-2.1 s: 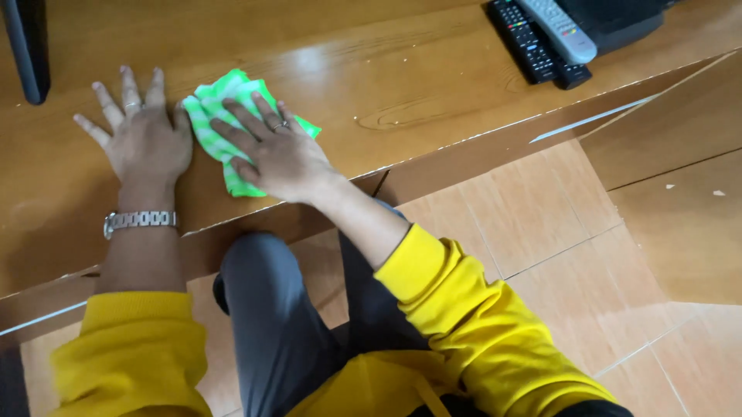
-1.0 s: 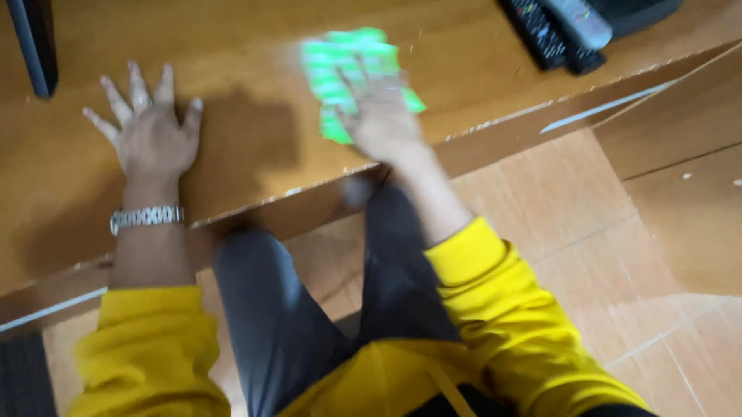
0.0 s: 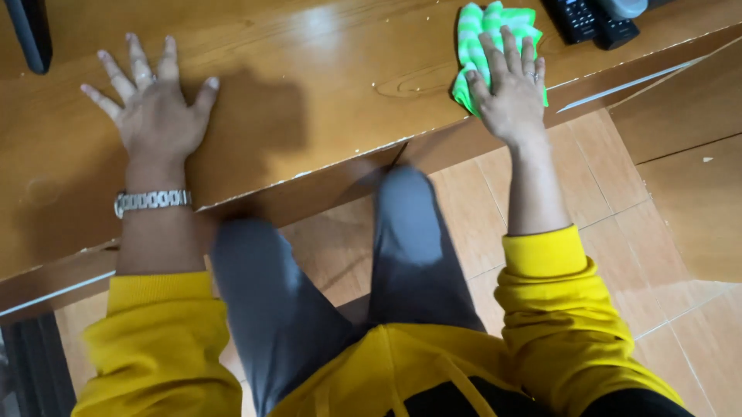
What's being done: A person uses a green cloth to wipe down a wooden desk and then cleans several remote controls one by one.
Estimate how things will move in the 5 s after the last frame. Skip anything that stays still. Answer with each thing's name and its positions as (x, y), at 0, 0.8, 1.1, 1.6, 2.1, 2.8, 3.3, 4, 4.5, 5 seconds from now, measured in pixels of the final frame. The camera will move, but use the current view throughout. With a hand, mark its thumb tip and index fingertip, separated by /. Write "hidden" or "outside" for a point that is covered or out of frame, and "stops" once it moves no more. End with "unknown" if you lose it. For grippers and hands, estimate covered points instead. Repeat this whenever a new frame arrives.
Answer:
green and white striped cloth: (499, 58) (353, 32) (488, 12) (314, 110) (411, 54) (281, 108) (451, 9) (272, 128) (430, 22) (340, 79)
right hand: (468, 72)/(481, 34) (333, 54)/(335, 13) (457, 22)/outside (298, 146)/(296, 92) (390, 79)/(391, 36) (260, 140)/(254, 91) (424, 28)/outside (260, 170)/(236, 127) (406, 41)/(407, 1) (329, 105)/(317, 66)

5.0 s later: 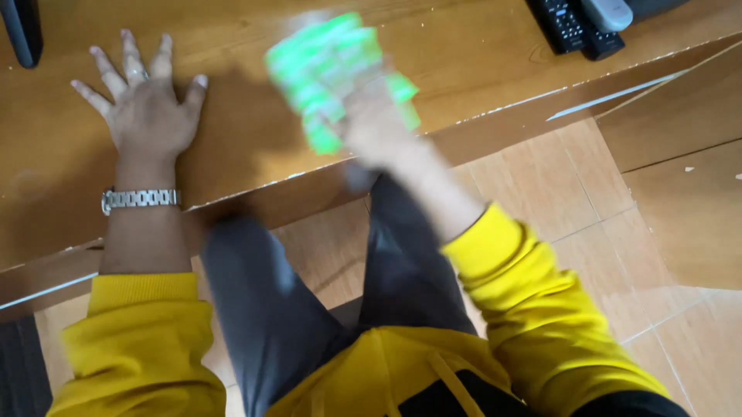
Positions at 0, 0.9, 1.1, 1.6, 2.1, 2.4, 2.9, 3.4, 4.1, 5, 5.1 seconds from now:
green and white striped cloth: (336, 81) (417, 48) (292, 99) (370, 65) (488, 23) (343, 45) (343, 93) outside outside outside outside
left hand: (202, 82)/(166, 40) (203, 80)/(166, 38) (204, 78)/(167, 38) (204, 80)/(169, 42) (205, 79)/(172, 42) (206, 73)/(163, 29) (205, 63)/(166, 41) (221, 20)/outside (227, 26)/outside outside outside
right hand: (324, 106)/(313, 67) (388, 62)/(403, 24) (277, 137)/(269, 91) (355, 89)/(351, 49) (457, 23)/outside (313, 64)/(318, 22) (336, 126)/(323, 82) outside outside (281, 4)/outside outside

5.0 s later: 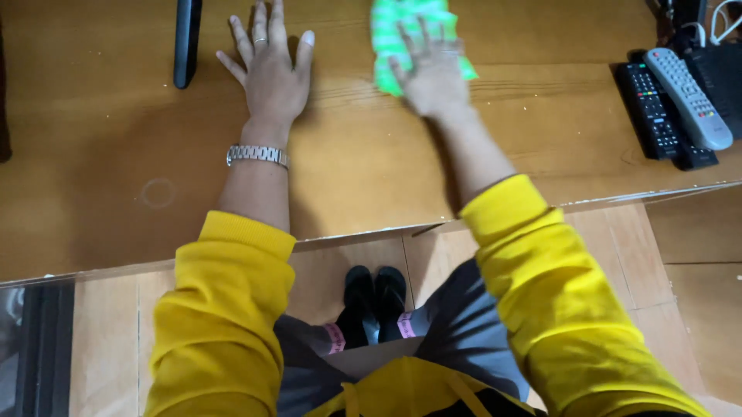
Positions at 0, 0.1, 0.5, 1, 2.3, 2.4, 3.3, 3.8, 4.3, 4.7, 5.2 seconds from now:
green and white striped cloth: (417, 42) (464, 46) (577, 100) (376, 144) (359, 63) (348, 63) (393, 106) (388, 6) (300, 74) outside (375, 20)
light grey remote control: (689, 97) (689, 97) (689, 97) (689, 97) (674, 30) (592, 42) (297, 22) (308, 24) (296, 5) (330, 32) (328, 38)
left hand: (308, 36)/(277, 2) (311, 39)/(282, 4) (317, 48)/(295, 11) (301, 50)/(299, 27) (325, 55)/(315, 46) (327, 50)/(305, 16) outside outside/(338, 12) outside/(317, 14) (304, 10)/(355, 32) (310, 15)/(353, 31)
right hand: (390, 58)/(400, 23) (436, 59)/(449, 26) (545, 105)/(568, 76) (390, 154)/(405, 102) (644, 92)/(662, 79) (582, 116)/(602, 90) (362, 106)/(376, 45) outside (301, 60)/(294, 40) outside outside

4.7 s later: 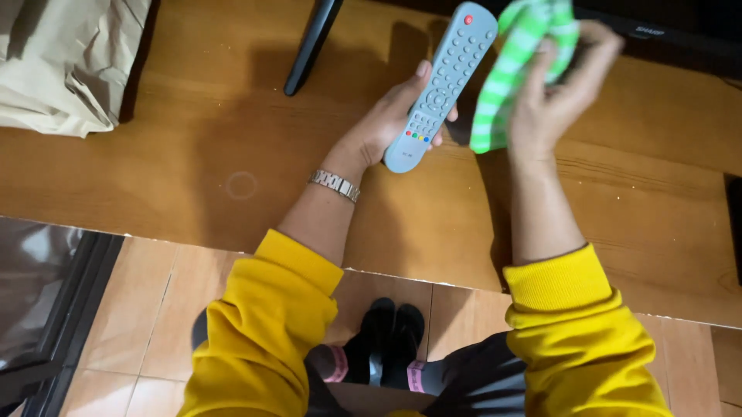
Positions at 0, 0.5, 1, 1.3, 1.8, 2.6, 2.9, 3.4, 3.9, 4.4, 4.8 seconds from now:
green and white striped cloth: (518, 67) (490, 88) (497, 77) (511, 77) (433, 132) (462, 115) (451, 130) (450, 122) (436, 104) (441, 151) (427, 138)
light grey remote control: (442, 88) (435, 93) (447, 87) (445, 88) (418, 64) (427, 74) (415, 66) (424, 64) (415, 73) (358, 56) (368, 60)
left hand: (424, 64)/(462, 91) (427, 69)/(458, 88) (432, 74)/(453, 98) (425, 69)/(452, 93) (395, 45)/(438, 53) (420, 59)/(449, 52) (406, 51)/(437, 44) (412, 53)/(444, 46) (404, 50)/(434, 45) (325, 34)/(388, 34) (338, 36)/(389, 39)
right hand: (551, 44)/(565, 33) (513, 68)/(506, 43) (522, 64)/(518, 31) (539, 56)/(540, 21) (441, 111)/(416, 84) (471, 75)/(471, 36) (454, 94)/(443, 59) (454, 90)/(438, 56) (446, 84)/(453, 47) (425, 124)/(424, 108) (421, 110)/(424, 92)

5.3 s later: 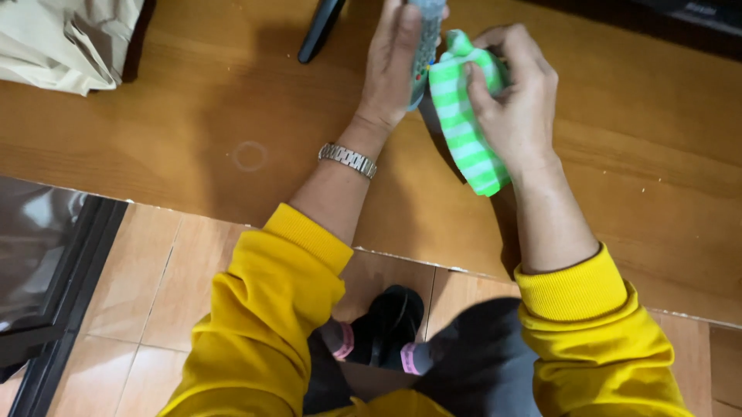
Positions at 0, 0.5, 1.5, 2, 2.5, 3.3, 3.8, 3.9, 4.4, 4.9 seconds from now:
green and white striped cloth: (470, 111) (495, 92) (490, 93) (477, 154) (472, 63) (531, 64) (443, 98) (472, 83) (482, 79) (427, 108)
light grey remote control: (425, 25) (429, 24) (440, 37) (451, 47) (465, 80) (468, 61) (451, 54) (477, 61) (478, 59) (435, 65)
left hand: (413, 11)/outside (410, 5)/outside (421, 12)/outside (439, 15)/(470, 23) (474, 55)/(500, 56) (476, 42)/(481, 36) (458, 50)/(438, 5) (469, 65)/(461, 13) (478, 62)/(471, 12) (434, 19)/(439, 20)
right hand: (473, 66)/(477, 49) (517, 42)/(520, 28) (515, 46)/(512, 30) (457, 107)/(449, 96) (485, 57)/(473, 13) (593, 17)/(569, 29) (456, 79)/(469, 35) (485, 66)/(493, 28) (503, 61)/(497, 27) (429, 89)/(434, 51)

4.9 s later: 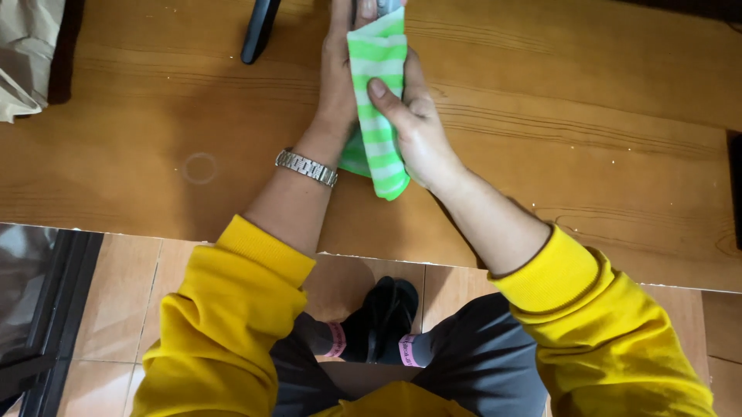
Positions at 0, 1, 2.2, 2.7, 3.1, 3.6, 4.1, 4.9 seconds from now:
green and white striped cloth: (378, 102) (468, 52) (483, 56) (474, 59) (484, 59) (482, 61) (446, 66) (445, 94)
light grey remote control: (380, 56) (438, 54) (435, 44) (432, 47) (437, 46) (435, 46) (417, 48) (370, 43)
left hand: (370, 6)/(379, 7) (446, 84)/(429, 44) (439, 85)/(429, 33) (434, 87)/(430, 22) (436, 86)/(429, 18) (439, 81)/(431, 17) (400, 28)/(425, 3) (335, 13)/(365, 17)
right hand: (376, 81)/(379, 40) (506, 8)/outside (516, 33)/(508, 34) (509, 30)/(498, 40) (528, 11)/(521, 29) (528, 4)/(523, 29) (458, 24)/(454, 20) (437, 74)/(414, 54)

